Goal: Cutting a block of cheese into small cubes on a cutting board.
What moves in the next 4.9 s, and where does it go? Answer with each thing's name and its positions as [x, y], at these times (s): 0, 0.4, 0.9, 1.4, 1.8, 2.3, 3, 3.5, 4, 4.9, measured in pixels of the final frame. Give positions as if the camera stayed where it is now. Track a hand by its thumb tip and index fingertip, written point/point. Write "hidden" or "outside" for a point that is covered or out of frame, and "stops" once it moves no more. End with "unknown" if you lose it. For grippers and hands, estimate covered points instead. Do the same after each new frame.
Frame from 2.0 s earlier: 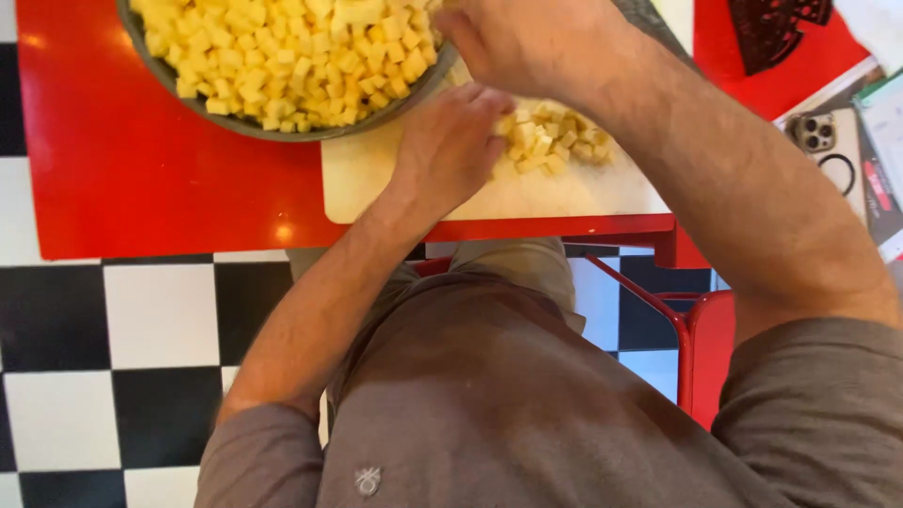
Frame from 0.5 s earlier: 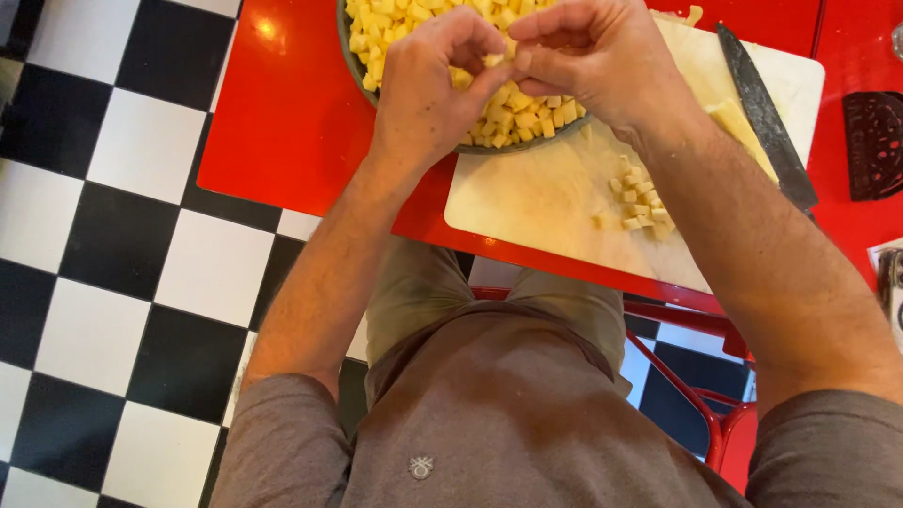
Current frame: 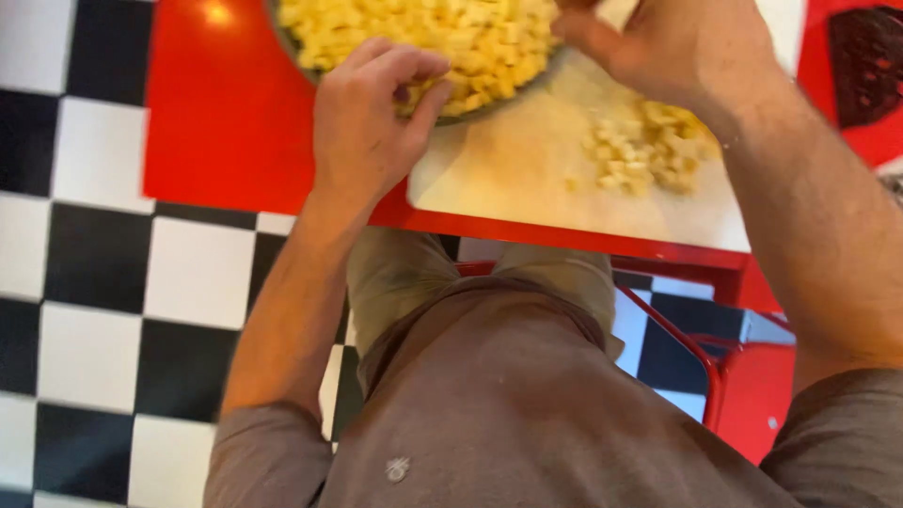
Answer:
handful of cheese cubes: [624, 147] [624, 147] [612, 150] [549, 71] [436, 58] [397, 59] hidden hidden hidden hidden
handful of cheese cubes: hidden hidden hidden hidden hidden hidden [568, 155] [499, 44] hidden hidden
handful of cheese cubes: hidden hidden hidden hidden hidden hidden hidden hidden [651, 175] [619, 158]
left hand: [445, 84]/[438, 65] [456, 48]/[466, 36] outside [544, 102]/[536, 37] [417, 70]/[431, 20] [391, 62]/outside [556, 194]/[550, 154] [513, 60]/outside [435, 20]/outside [584, 159]/[604, 132]
right hand: [562, 25]/[573, 9] [627, 130]/[625, 103] [603, 174]/[583, 143] [560, 72]/[561, 52] [457, 48]/[460, 28] [424, 46]/[435, 16] [574, 171]/[554, 130] [515, 32]/[498, 22] [556, 64]/[566, 42] [629, 181]/[629, 137]

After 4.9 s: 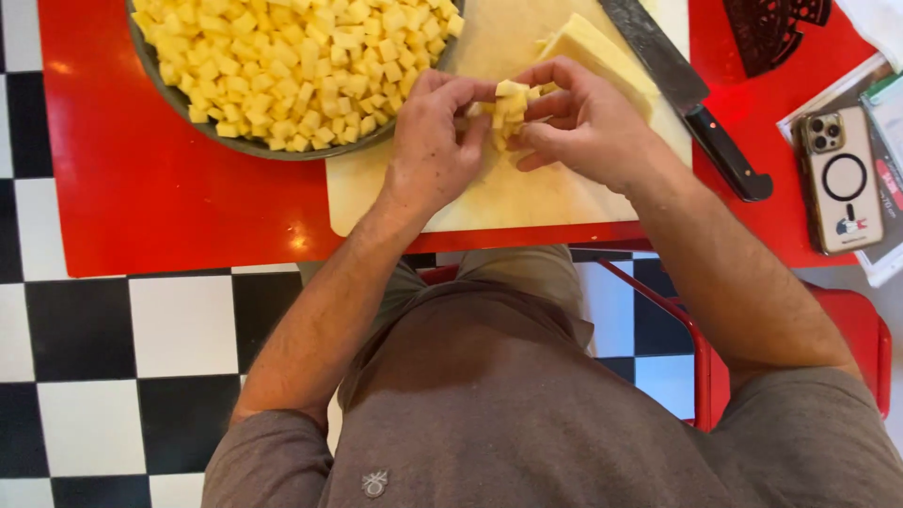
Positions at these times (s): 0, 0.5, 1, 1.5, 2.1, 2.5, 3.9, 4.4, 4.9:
handful of cheese cubes: [511, 110] [447, 40] outside outside outside outside hidden hidden hidden
single cheese cube: hidden hidden hidden [196, 264] [196, 264] [196, 264] [196, 264] [247, 207] hidden
left hand: [480, 119]/[490, 89] [411, 34]/outside outside outside outside outside [256, 32]/[219, 12] [325, 200]/[313, 178] [276, 148]/[277, 133]
right hand: [523, 129]/[515, 88] outside outside outside outside outside unknown

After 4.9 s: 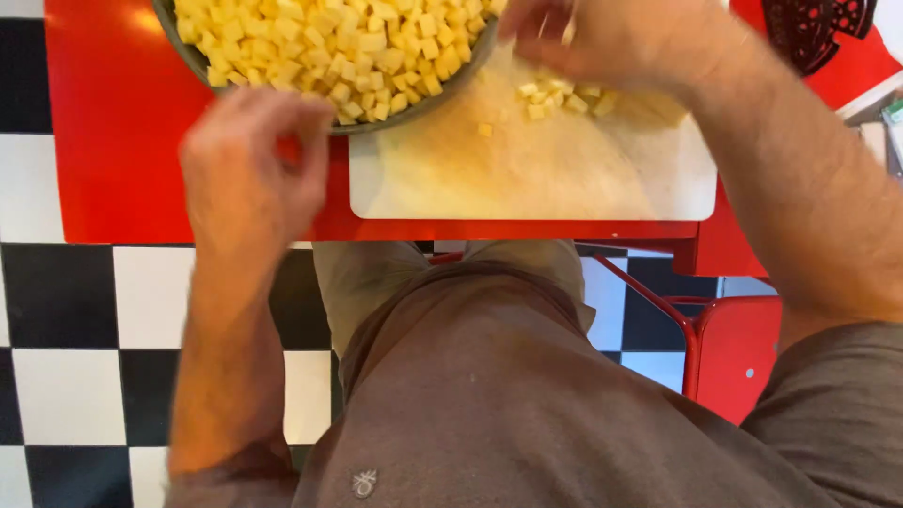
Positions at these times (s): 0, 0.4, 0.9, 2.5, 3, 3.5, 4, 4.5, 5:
handful of cheese cubes: [564, 99] [538, 107] [514, 99] outside hidden hidden hidden hidden hidden
few cheese cubes: hidden hidden hidden [579, 152] [579, 152] [559, 119] [356, 35] hidden hidden
left hand: [319, 118]/[324, 103] [464, 183]/[481, 93] [515, 125]/[499, 75] outside outside [449, 25]/[443, 4] [365, 49]/[337, 32] [373, 32]/outside [365, 52]/[338, 32]
right hand: [525, 53]/[511, 33] [561, 117]/[515, 70] [520, 104]/[511, 73] outside unknown

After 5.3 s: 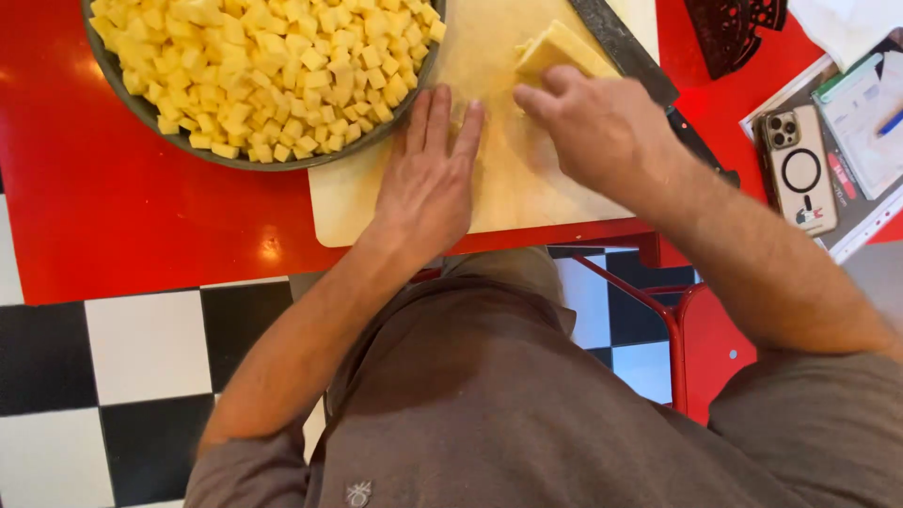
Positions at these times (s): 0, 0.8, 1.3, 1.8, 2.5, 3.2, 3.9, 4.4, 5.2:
black-handled chef's knife: [638, 68] [638, 68] [638, 68] [638, 68] [729, 58] [613, 145] [591, 155] [564, 177] [532, 176]
flat block of cheese: [567, 54] [567, 54] [567, 54] [567, 54] [575, 106] [548, 121] stops
thin strip of cheese: hidden hidden hidden hidden hidden hidden hidden [523, 163] [474, 175]
few cheese cubes: [473, 132] [462, 114] hidden hidden hidden hidden hidden hidden hidden
left hand: [457, 167]/[471, 101] [475, 101]/[468, 92] outside outside [566, 126]/[588, 104] [459, 121]/[487, 73] [455, 135]/[474, 93] [503, 147]/[487, 125] [402, 173]/[417, 130]
right hand: [557, 119]/[521, 86] [485, 104]/[481, 91] outside outside [708, 148]/[722, 153] [655, 230]/[676, 218] [634, 235]/[664, 221] [617, 248]/[624, 260] [618, 247]/[646, 228]

